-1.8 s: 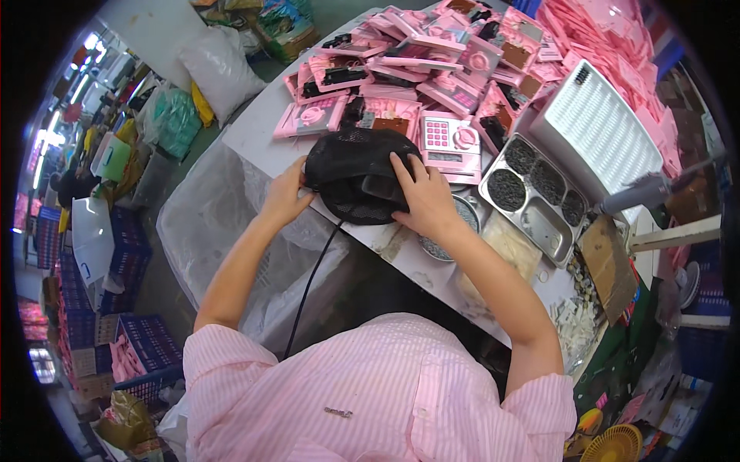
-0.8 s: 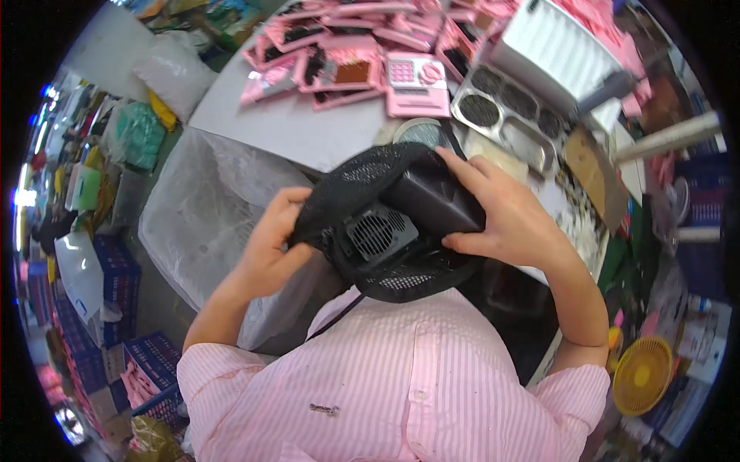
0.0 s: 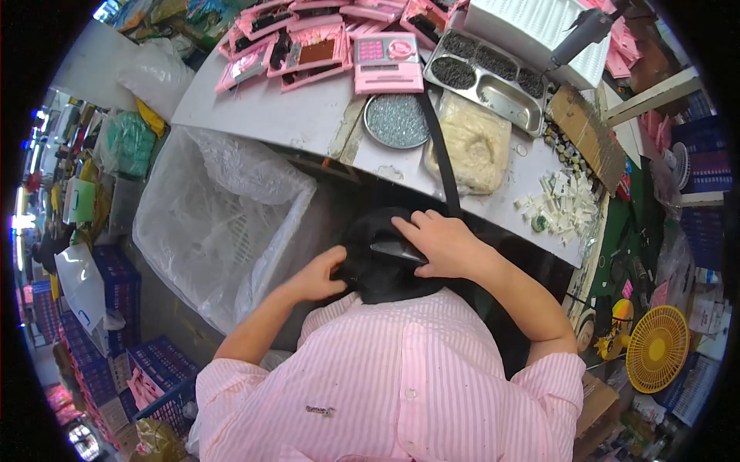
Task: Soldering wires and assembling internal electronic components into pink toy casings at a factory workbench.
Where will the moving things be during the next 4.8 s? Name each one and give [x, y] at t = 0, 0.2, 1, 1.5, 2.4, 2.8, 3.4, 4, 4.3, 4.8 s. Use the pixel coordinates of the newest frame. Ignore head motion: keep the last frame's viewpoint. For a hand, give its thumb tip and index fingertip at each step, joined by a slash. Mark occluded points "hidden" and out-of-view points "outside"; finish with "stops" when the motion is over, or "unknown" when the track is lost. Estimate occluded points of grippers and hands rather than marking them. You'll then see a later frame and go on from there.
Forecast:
black mesh waist pouch: [387, 256] [393, 257] [410, 250] [410, 260] [402, 262] [394, 259] [405, 276] [405, 268] [400, 263] [395, 262]
black electronic box with fan vent: hidden hidden hidden hidden [380, 266] [377, 255] [382, 253] [387, 251] [389, 250] [386, 265]
dark gray power bank: [397, 251] [403, 253] [423, 261] [424, 275] [418, 249] [417, 249] [427, 283] [434, 264] [445, 270] [437, 271]
left hand: [341, 282]/[350, 263] [363, 242]/[352, 217] [401, 279]/[410, 248] [407, 286]/[420, 264] [398, 242]/[395, 207] [397, 325]/[378, 317] [370, 274]/[386, 242] [398, 283]/[404, 229] [349, 248]/[352, 222] [346, 251]/[348, 235]
right hand: [423, 268]/[399, 218] [428, 273]/[406, 220] [434, 126]/[451, 119] [445, 145]/[452, 124] [426, 262]/[435, 226] [425, 267]/[440, 232] [440, 291]/[438, 251] [434, 274]/[445, 237] [449, 283]/[453, 244] [439, 283]/[441, 238]

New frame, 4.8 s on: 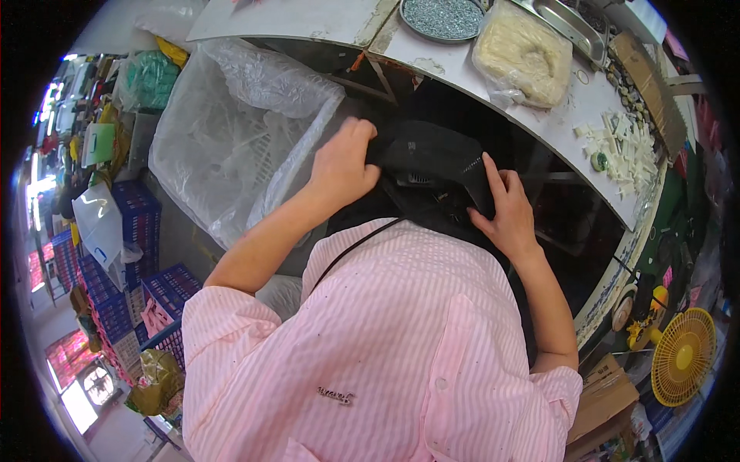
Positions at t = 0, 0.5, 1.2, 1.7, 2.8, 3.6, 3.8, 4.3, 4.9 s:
black mesh waist pouch: [428, 173] [424, 186] [435, 166] [413, 187] [409, 180] [420, 182] [413, 182] [405, 178] [402, 174]
black electronic box with fan vent: [416, 179] [420, 175] [426, 170] [422, 183] [404, 189] [406, 212] [410, 209] [427, 195] [423, 197]
dark gray power bank: [479, 188] [462, 207] [474, 193] hidden [468, 176] stops
left hand: [369, 158]/[372, 139] [387, 220]/[397, 200] [379, 180]/[384, 155] [370, 196]/[374, 173] [374, 208]/[364, 163] [385, 231]/[391, 172] [388, 229]/[388, 169] [374, 219]/[378, 175] [380, 196]/[379, 178]
right hand: [476, 211]/[485, 155] [467, 227]/[472, 175] [477, 213]/[491, 161] [456, 210]/[447, 165] [429, 216]/[426, 174] [435, 239]/[438, 202] [433, 231]/[433, 192] [444, 170]/[446, 184] [422, 226]/[422, 176]

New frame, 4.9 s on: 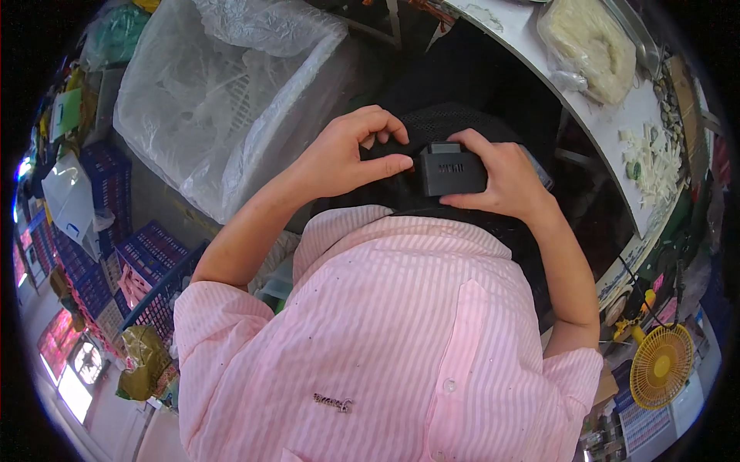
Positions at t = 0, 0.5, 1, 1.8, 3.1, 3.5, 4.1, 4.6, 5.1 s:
black mesh waist pouch: [428, 139] [434, 142] [436, 142] [451, 136] [446, 137] [431, 141] [424, 134] [407, 169] [373, 175]
black electronic box with fan vent: [451, 171] [472, 184] [467, 184] [450, 189] [452, 187] [456, 180] [422, 154] hidden hidden
left hand: [402, 165]/[401, 142] [400, 159]/[394, 136] [401, 149]/[395, 127] [449, 210]/[464, 153] [405, 165]/[411, 124] [399, 135]/[394, 129] [385, 157]/[381, 133] [362, 195]/[363, 174] [339, 213]/[344, 166]
right hand: [447, 205]/[451, 145] [474, 207]/[482, 142] [468, 206]/[480, 140] [458, 205]/[471, 152] [464, 205]/[474, 152] [468, 205]/[475, 144] [436, 179]/[444, 120] [427, 189]/[412, 155] [366, 209]/[373, 188]

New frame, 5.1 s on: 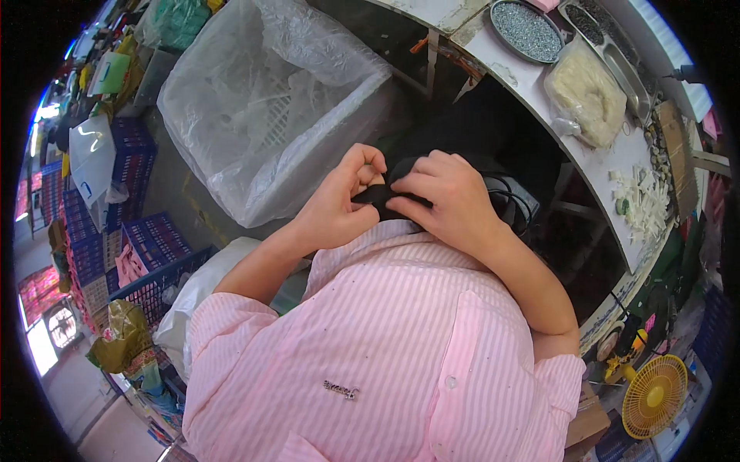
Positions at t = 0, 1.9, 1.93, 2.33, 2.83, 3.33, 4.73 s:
black mesh waist pouch: [405, 185] [459, 205] [462, 203] [452, 221] [481, 215] [486, 227] [466, 199]
dark gray power bank: [517, 202] [500, 209] [497, 208] [487, 213] [491, 198] [499, 217] hidden
left hand: [373, 211]/[384, 172] [427, 210]/[436, 186] [437, 207]/[443, 181] [470, 219]/[488, 189] [463, 204]/[490, 174] [472, 229]/[485, 225] [423, 200]/[418, 188]
right hand: [396, 210]/[405, 194] [498, 225]/[513, 205] [497, 226]/[513, 205] [488, 240]/[506, 202] [516, 223]/[521, 208] [532, 230]/[535, 207] [524, 238]/[524, 243]

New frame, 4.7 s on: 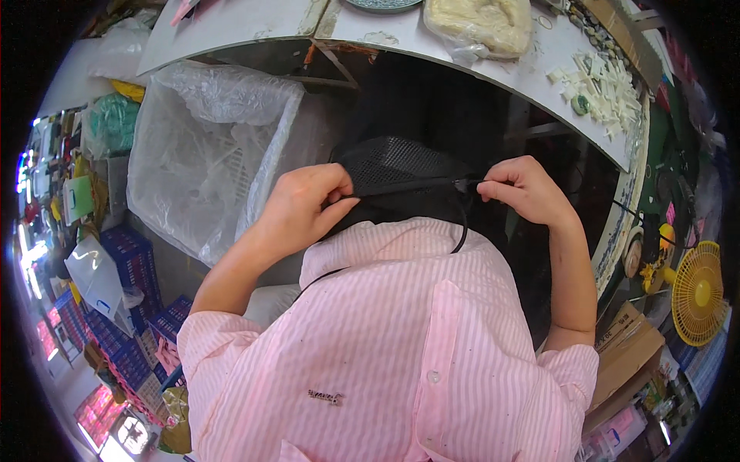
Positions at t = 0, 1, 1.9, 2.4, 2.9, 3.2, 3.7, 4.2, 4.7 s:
black mesh waist pouch: [402, 179] [339, 207] hidden hidden hidden hidden hidden hidden hidden
left hand: [354, 203]/[342, 194] [331, 236]/[351, 179] [307, 282]/[304, 268] [295, 275]/[295, 276] [271, 242]/[281, 251] [318, 176]/[329, 192] [309, 157]/[330, 177] [253, 200]/[256, 200] [293, 177]/[303, 205]
right hand: [482, 190]/[487, 195] [378, 221]/[369, 210] [458, 300]/[452, 307] [496, 301]/[488, 305] [564, 280]/[550, 280] [544, 205]/[529, 206] [491, 173]/[477, 189] [524, 180]/[506, 175] [545, 189]/[535, 185]

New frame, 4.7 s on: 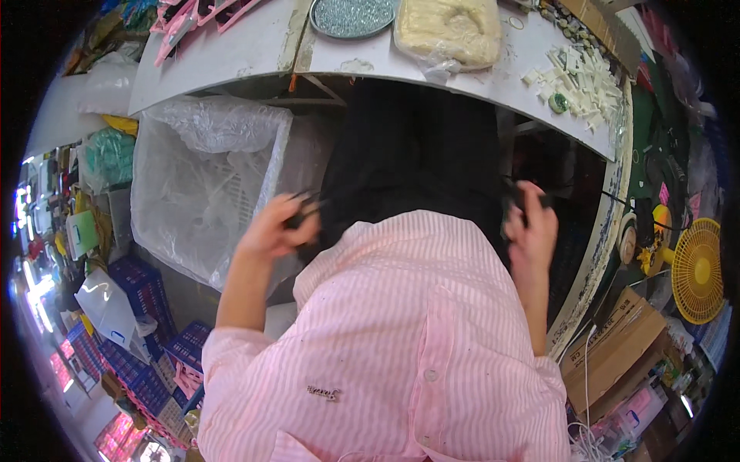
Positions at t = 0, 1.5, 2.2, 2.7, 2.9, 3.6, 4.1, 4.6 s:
white basket lined with plastic: [214, 187] [214, 187] [214, 187] [208, 178] [212, 171] [209, 163] stops
left hand: [290, 212]/[302, 235] [398, 189]/[404, 196] [366, 190]/[359, 177] [291, 183]/[284, 176] [308, 173]/[300, 167] [347, 160]/[344, 160] [332, 154]/[340, 163] [380, 92]/[386, 82]
right hand: [529, 191]/[520, 189] [426, 175]/[424, 179] [431, 198]/[431, 187] [483, 204]/[481, 211] [473, 211]/[472, 218] [478, 170]/[474, 176] [472, 170]/[464, 173] [530, 141]/[517, 128]

